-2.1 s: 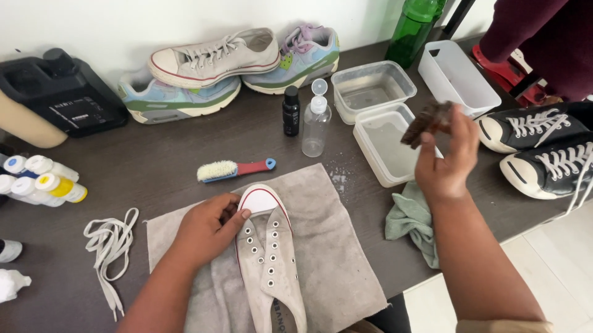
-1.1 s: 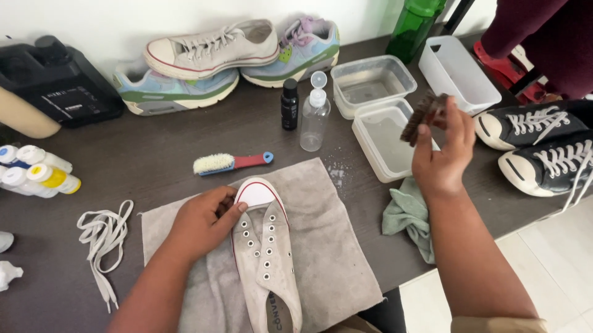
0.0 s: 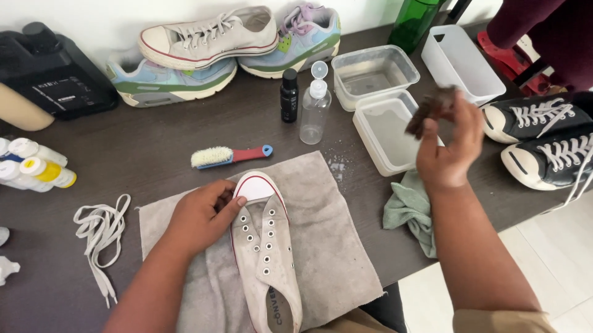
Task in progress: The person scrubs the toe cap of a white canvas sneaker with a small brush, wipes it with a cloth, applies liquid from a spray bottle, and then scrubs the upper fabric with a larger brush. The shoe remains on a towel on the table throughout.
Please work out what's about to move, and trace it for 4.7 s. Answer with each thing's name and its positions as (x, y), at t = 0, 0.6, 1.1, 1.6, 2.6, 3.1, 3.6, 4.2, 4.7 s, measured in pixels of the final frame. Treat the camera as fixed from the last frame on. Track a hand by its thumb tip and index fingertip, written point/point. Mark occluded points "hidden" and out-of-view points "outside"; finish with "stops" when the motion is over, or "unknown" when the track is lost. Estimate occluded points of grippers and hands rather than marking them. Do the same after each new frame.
brown wooden shoe brush: (432, 111) (439, 112) (439, 110) (445, 110) (449, 108) (433, 109) (275, 249) (275, 252) (281, 238)
left hand: (242, 202)/(239, 196) (242, 202)/(241, 196) (242, 202)/(239, 198) (242, 202)/(240, 195) (241, 202)/(239, 197) (242, 202)/(238, 197) (242, 204)/(237, 188) stops
right hand: (434, 122)/(466, 100) (435, 122)/(459, 100) (432, 121)/(458, 101) (438, 120)/(462, 100) (445, 123)/(474, 102) (436, 126)/(468, 98) (288, 264)/(271, 255) (267, 288)/(265, 243) (272, 275)/(265, 226)

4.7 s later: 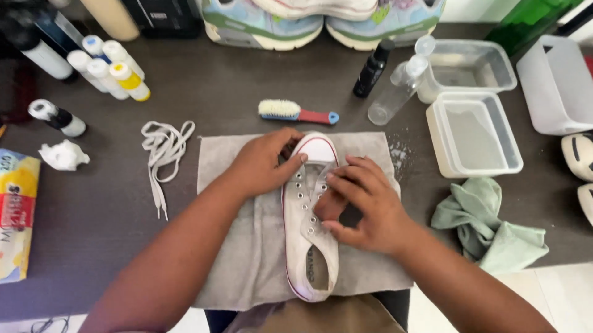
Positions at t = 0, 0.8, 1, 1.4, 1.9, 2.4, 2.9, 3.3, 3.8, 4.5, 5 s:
brown wooden shoe brush: (339, 201) (331, 225) (335, 208) (325, 218) (348, 173) (325, 214) (346, 177) (322, 208) (334, 188) (333, 187) (342, 184)
right hand: (322, 233)/(327, 185) (319, 246)/(315, 207) (317, 237)/(320, 196) (316, 243)/(315, 204) (325, 214)/(332, 172) (315, 240)/(314, 198) (312, 217)/(321, 183) (309, 242)/(311, 204) (319, 219)/(322, 184) (315, 218)/(323, 183) (312, 216)/(317, 191)

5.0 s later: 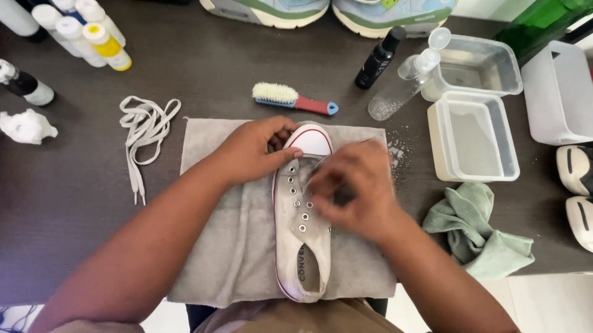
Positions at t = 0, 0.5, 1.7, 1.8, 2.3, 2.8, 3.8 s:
brown wooden shoe brush: (339, 183) (312, 223) (336, 181) (349, 169) (415, 146) (386, 153) (323, 183)
right hand: (305, 216)/(312, 189) (299, 250)/(300, 212) (312, 213)/(316, 181) (313, 203)/(315, 176) (468, 143)/(405, 123) (416, 138)/(369, 140) (328, 209)/(316, 197)

